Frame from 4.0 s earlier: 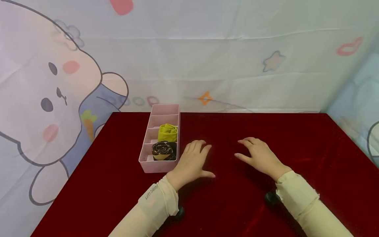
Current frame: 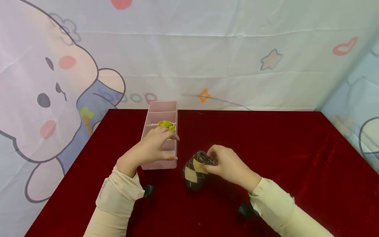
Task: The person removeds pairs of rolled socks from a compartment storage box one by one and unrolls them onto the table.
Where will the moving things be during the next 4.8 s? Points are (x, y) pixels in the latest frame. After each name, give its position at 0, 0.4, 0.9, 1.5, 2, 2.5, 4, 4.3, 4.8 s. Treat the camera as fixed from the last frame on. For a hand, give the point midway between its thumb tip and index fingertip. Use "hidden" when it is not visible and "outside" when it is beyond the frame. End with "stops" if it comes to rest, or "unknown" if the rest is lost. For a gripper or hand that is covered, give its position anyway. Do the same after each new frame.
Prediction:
brown argyle sock: (197, 169) (207, 176) (215, 174) (212, 169) (214, 167) (212, 163) stops
brown argyle sock: (197, 169) (207, 176) (215, 174) (212, 169) (214, 167) (212, 163) stops
left hand: (177, 147) (194, 166) (204, 181) (205, 168) (207, 167) (206, 172) (201, 167) (202, 170) (202, 173)
right hand: (204, 160) (214, 167) (220, 169) (214, 169) (211, 160) (209, 151) (208, 148) (208, 144) (210, 140)

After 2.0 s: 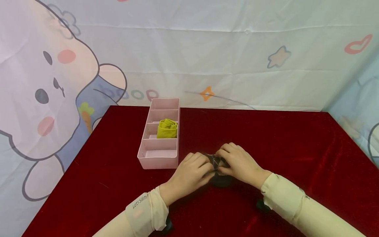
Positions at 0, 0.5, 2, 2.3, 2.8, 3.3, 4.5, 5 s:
brown argyle sock: (217, 168) (215, 164) (214, 164) (215, 164) (214, 162) (215, 162) (214, 158) (214, 158)
left hand: (210, 168) (209, 173) (204, 168) (204, 171) (204, 174) stops
right hand: (214, 161) (212, 151) (211, 149) (211, 144) (213, 140) (212, 143) (213, 129) (214, 131)

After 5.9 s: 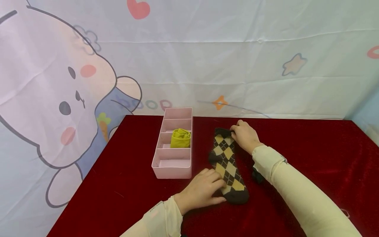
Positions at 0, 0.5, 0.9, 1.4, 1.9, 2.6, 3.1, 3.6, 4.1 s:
brown argyle sock: (227, 165) (227, 164) (227, 163) (230, 158) (243, 157) (249, 161) (249, 165) stops
brown argyle sock: hidden hidden hidden (218, 146) (225, 149) (228, 155) stops
left hand: (221, 189) (221, 188) (220, 186) (225, 179) (239, 179) (246, 185) (243, 191) (239, 181) (218, 162)
right hand: (228, 131) (226, 128) (226, 129) (231, 124) (242, 123) (250, 128) (250, 131) (254, 128) (238, 123)

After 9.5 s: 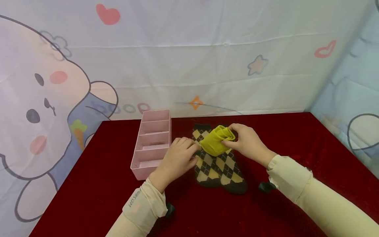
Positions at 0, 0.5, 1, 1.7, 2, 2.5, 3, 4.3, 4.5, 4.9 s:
yellow sock with bear motif: (216, 141) (234, 155) (246, 170) (255, 177) (255, 177) (253, 176) (253, 172) (249, 166) stops
yellow sock with bear motif: (216, 141) (234, 155) (246, 170) (255, 177) (255, 177) (253, 176) (253, 172) (249, 166) stops
left hand: (197, 151) (208, 157) (222, 166) (241, 179) (242, 177) (241, 171) (240, 170) (238, 174) stops
right hand: (221, 138) (239, 151) (250, 165) (256, 168) (256, 169) (252, 174) (250, 165) (246, 151) stops

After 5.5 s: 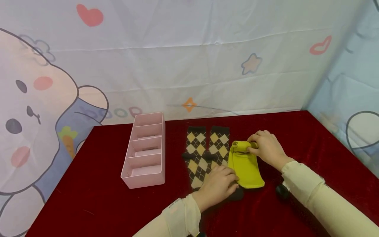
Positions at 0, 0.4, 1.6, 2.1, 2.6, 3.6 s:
yellow sock with bear motif: (246, 165) (246, 162) (246, 161) (245, 160) (245, 157) (249, 155)
yellow sock with bear motif: (246, 165) (246, 162) hidden hidden hidden (234, 154)
right hand: (244, 144) (243, 139) (240, 137) (240, 131) (240, 126) (246, 122)

